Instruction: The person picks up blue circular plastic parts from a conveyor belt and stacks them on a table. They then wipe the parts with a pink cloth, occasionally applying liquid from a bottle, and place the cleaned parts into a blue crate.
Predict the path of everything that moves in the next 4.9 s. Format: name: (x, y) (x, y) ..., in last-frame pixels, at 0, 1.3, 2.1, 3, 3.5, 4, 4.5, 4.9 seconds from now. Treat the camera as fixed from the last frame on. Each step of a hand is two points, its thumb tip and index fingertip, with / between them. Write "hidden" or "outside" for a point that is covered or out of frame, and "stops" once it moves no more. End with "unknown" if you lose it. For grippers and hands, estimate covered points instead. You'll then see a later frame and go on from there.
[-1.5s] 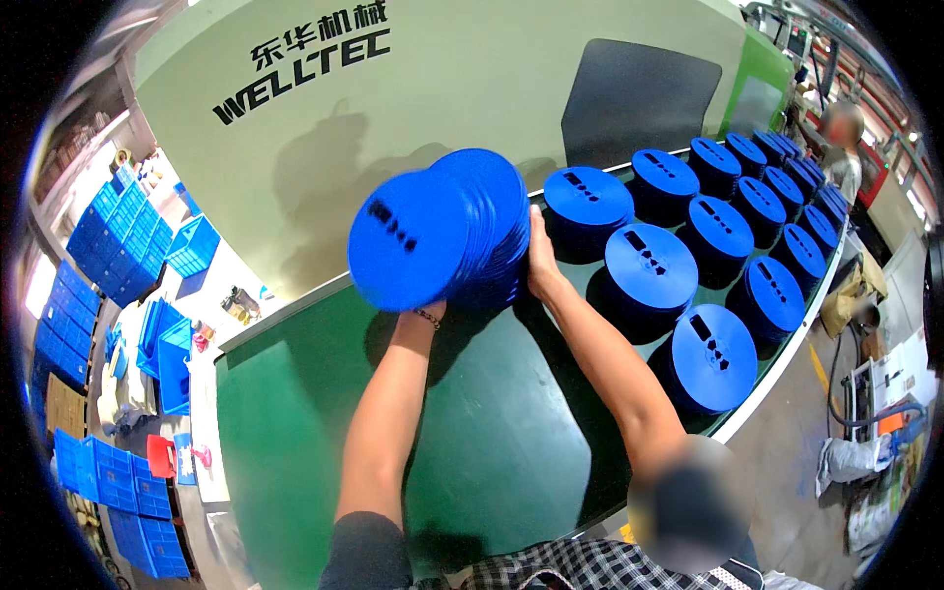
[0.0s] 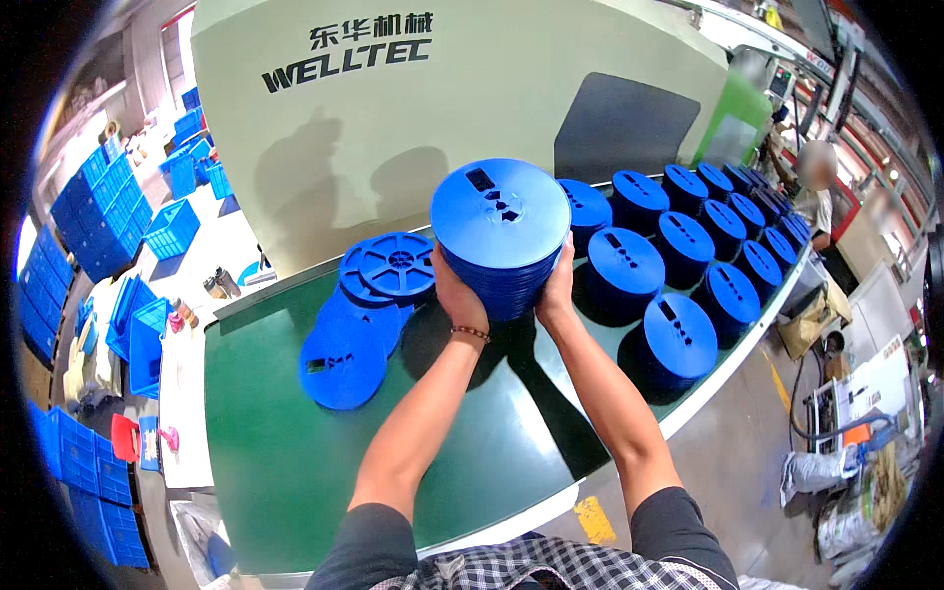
tall stack of blue plastic discs: (501, 236) (114, 523) (153, 438) (215, 416) (206, 411) (201, 406) stops
left hand: (435, 256)/(447, 236) (112, 536)/(113, 512) (176, 462)/(179, 449) (219, 446)/(229, 440) (202, 441)/(212, 435) (177, 436)/(181, 438) (224, 380)/(239, 375) (330, 371)/(335, 359)
right hand: (576, 232)/(543, 224) (135, 499)/(133, 492) (175, 426)/(179, 415) (232, 410)/(239, 406) (236, 410)/(244, 407) (226, 436)/(230, 434) (346, 413)/(368, 411) (382, 381)/(424, 382)

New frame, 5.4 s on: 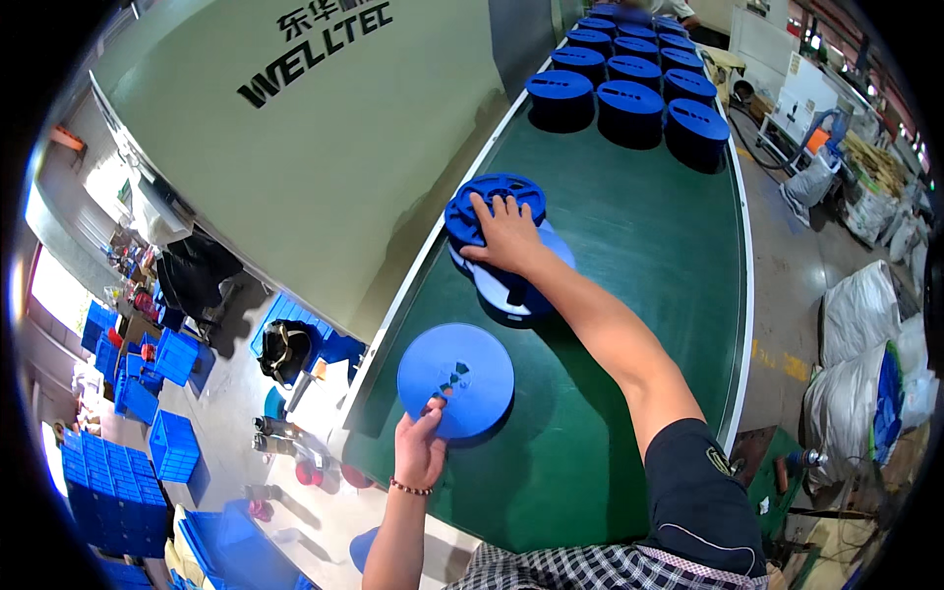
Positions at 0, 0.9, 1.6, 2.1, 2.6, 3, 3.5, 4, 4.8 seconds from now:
small bunch of blue plastic discs: (482, 302) (480, 391) (452, 450) (481, 434) (475, 412) (453, 463) (387, 527) outside outside
left hand: (436, 411)/(435, 396) (454, 419)/(440, 393) (419, 450)/(404, 431) (441, 422)/(427, 385) (440, 433)/(424, 410) (412, 481)/(397, 463) (364, 536)/(357, 538) outside outside
right hand: (468, 251)/(477, 194) (522, 376)/(513, 357) (484, 440)/(484, 421) (548, 284)/(568, 265) (506, 236)/(513, 211) (488, 254)/(505, 221) (384, 516)/(397, 495) outside outside

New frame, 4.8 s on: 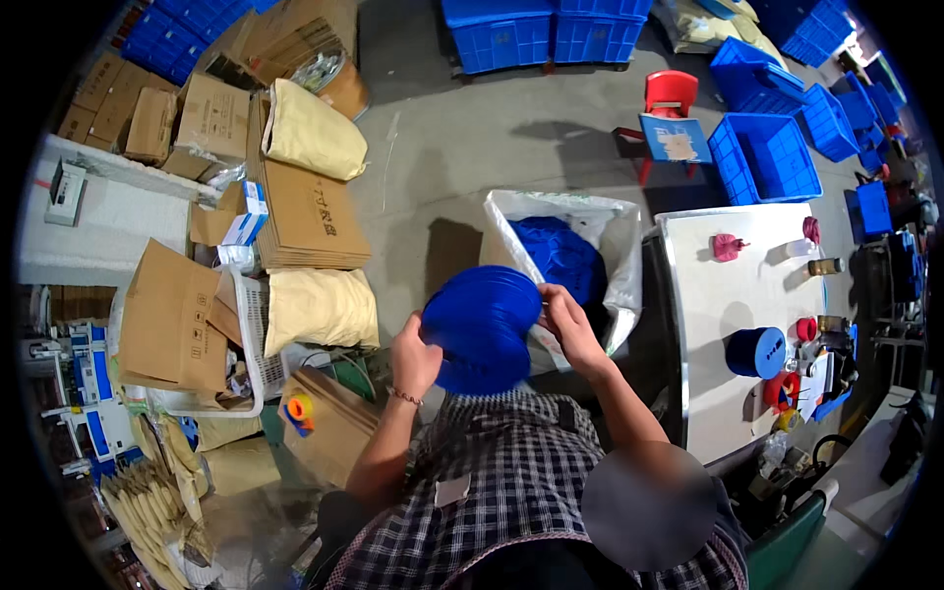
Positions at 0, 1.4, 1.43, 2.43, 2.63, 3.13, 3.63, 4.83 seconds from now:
small bunch of blue plastic discs: (481, 329) (469, 12) (475, 5) (689, 41) (723, 70) (767, 143) (756, 198) (726, 191)
bright pink cloth pad: (726, 246) (726, 246) (726, 246) (726, 246) (726, 246) (726, 246) (712, 206) (618, 227)
left hand: (431, 338)/(433, 321) outside/(457, 9) outside/(462, 2) (664, 16)/(658, 24) (713, 44)/(701, 46) (770, 126)/(759, 120) (762, 183)/(756, 180) (736, 182)/(727, 180)
right hand: (556, 294)/(534, 293) (513, 10)/(493, 24) (520, 5)/(501, 17) (732, 72)/(722, 78) (757, 112)/(747, 119) (695, 190)/(687, 201) (709, 197)/(717, 220) (635, 217)/(637, 227)

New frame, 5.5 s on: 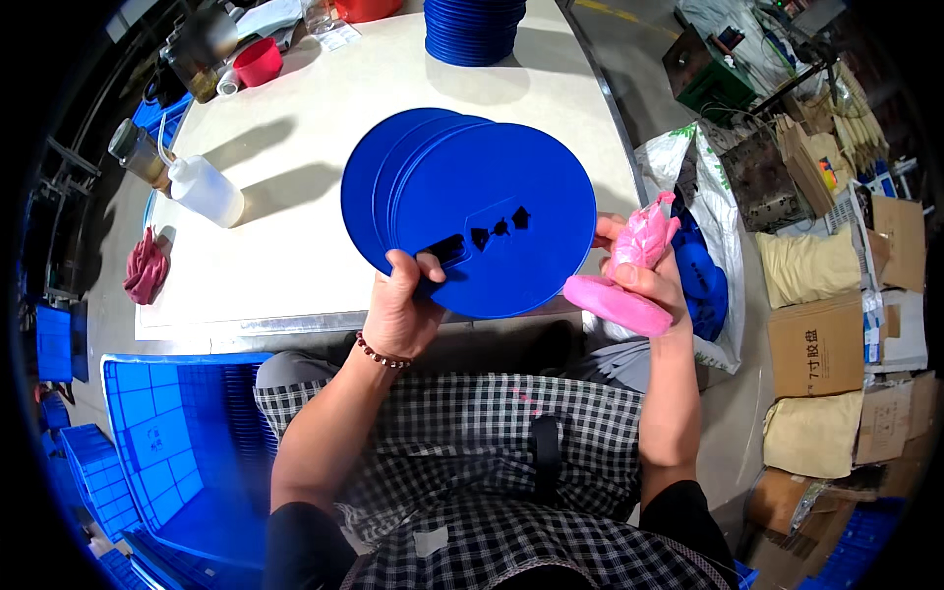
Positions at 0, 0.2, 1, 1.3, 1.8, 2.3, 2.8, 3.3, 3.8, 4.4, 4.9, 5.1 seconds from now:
small bunch of blue plastic discs: (472, 214) (464, 206) (495, 239) (469, 209) (510, 219) (492, 210) (485, 202) (491, 202) (432, 232) (488, 270) (429, 237) (418, 257)
bright pink cloth pad: (625, 280) (619, 272) (550, 167) (593, 190) (478, 254) (658, 233) (655, 243) (660, 257) (557, 420) (364, 372) (437, 346) (546, 224)
left hand: (376, 252)/(428, 274) (367, 251)/(421, 233) (465, 278)/(480, 281) (429, 253)/(447, 261) (456, 265)/(471, 272) (430, 246)/(445, 258) (428, 244)/(444, 255) (433, 248)/(453, 255) (431, 233)/(442, 239) (470, 254)/(483, 277) (435, 228)/(453, 249) (446, 253)/(456, 268)
right hand: (625, 274)/(588, 221) (621, 258)/(594, 216) (548, 183)/(565, 153) (551, 215)/(580, 196) (504, 224)/(516, 219) (666, 198)/(629, 188) (661, 222)/(628, 192) (665, 244)/(633, 207) (580, 412)/(540, 376) (387, 323)/(387, 305) (439, 355)/(443, 331) (549, 216)/(575, 191)

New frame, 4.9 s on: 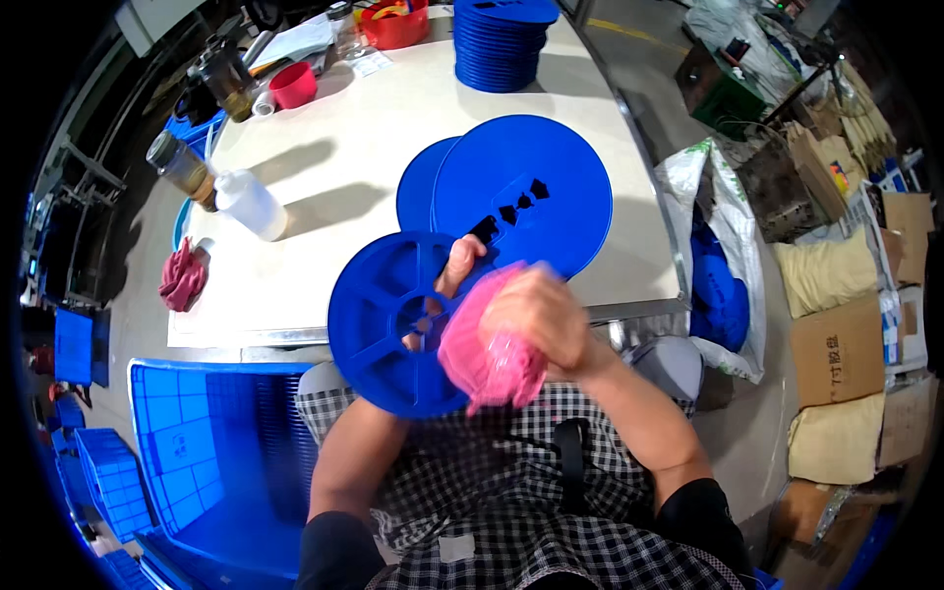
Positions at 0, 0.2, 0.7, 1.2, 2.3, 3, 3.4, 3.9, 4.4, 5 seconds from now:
small bunch of blue plastic discs: (479, 248) (471, 265) (528, 321) (518, 305) (501, 295) (490, 255) (449, 273) (506, 309) (486, 268) (501, 306)
bright pink cloth pad: (491, 342) (583, 234) (603, 181) (639, 193) (573, 208) (683, 265) (654, 362) (489, 258) (443, 433) (596, 175)
left hand: (486, 239)/(500, 259) (497, 260)/(504, 275) (543, 330)/(541, 302) (537, 309)/(533, 304) (492, 280)/(502, 280) (448, 249)/(461, 245) (474, 242)/(486, 234) (514, 266)/(518, 266) (512, 254)/(520, 260) (484, 295)/(497, 305)
right hand: (488, 356)/(493, 331) (584, 229)/(608, 205) (606, 178)/(622, 156) (633, 188)/(651, 173) (584, 200)/(610, 193) (685, 247)/(645, 202) (656, 337)/(633, 303) (466, 281)/(471, 256) (445, 417)/(446, 405) (595, 172)/(614, 158)

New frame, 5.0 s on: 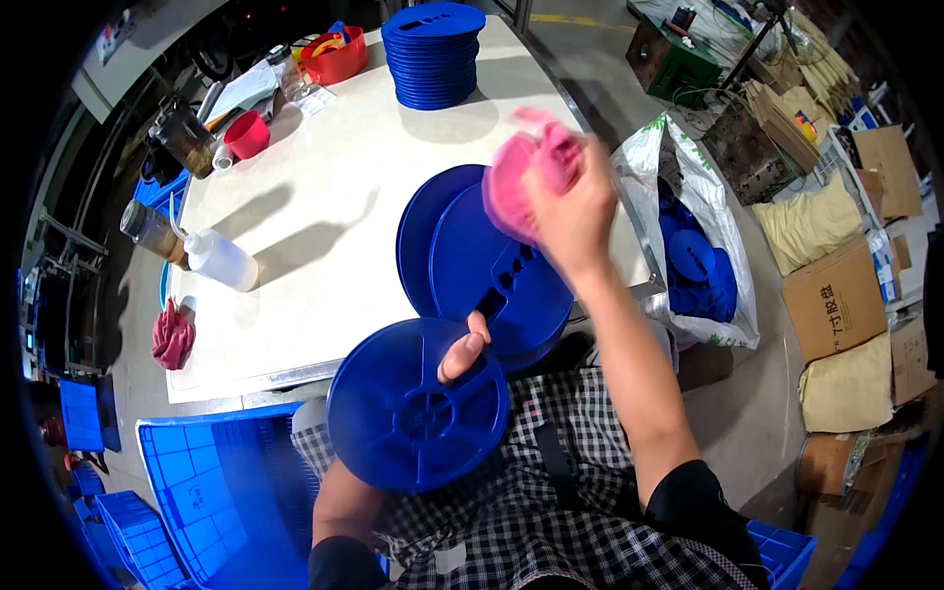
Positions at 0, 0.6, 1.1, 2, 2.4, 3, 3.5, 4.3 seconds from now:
small bunch of blue plastic discs: (457, 324) (434, 321) (453, 329) (412, 301) (427, 320) (450, 309) (414, 312) (435, 323)
bright pink cloth pad: (528, 180) (536, 210) (464, 270) (531, 272) (491, 233) (421, 445) (492, 222) (499, 272)
left hand: (438, 317)/(455, 325) (425, 295)/(443, 306) (424, 314)/(439, 323) (430, 272)/(437, 284) (409, 328)/(415, 338) (469, 293)/(467, 312) (422, 285)/(435, 278) (441, 317)/(452, 289)
right hand: (527, 177)/(542, 159) (529, 217)/(539, 200) (488, 224)/(506, 203) (520, 283)/(519, 250) (499, 203)/(511, 183) (420, 424)/(424, 418) (500, 206)/(514, 190) (492, 269)/(509, 253)

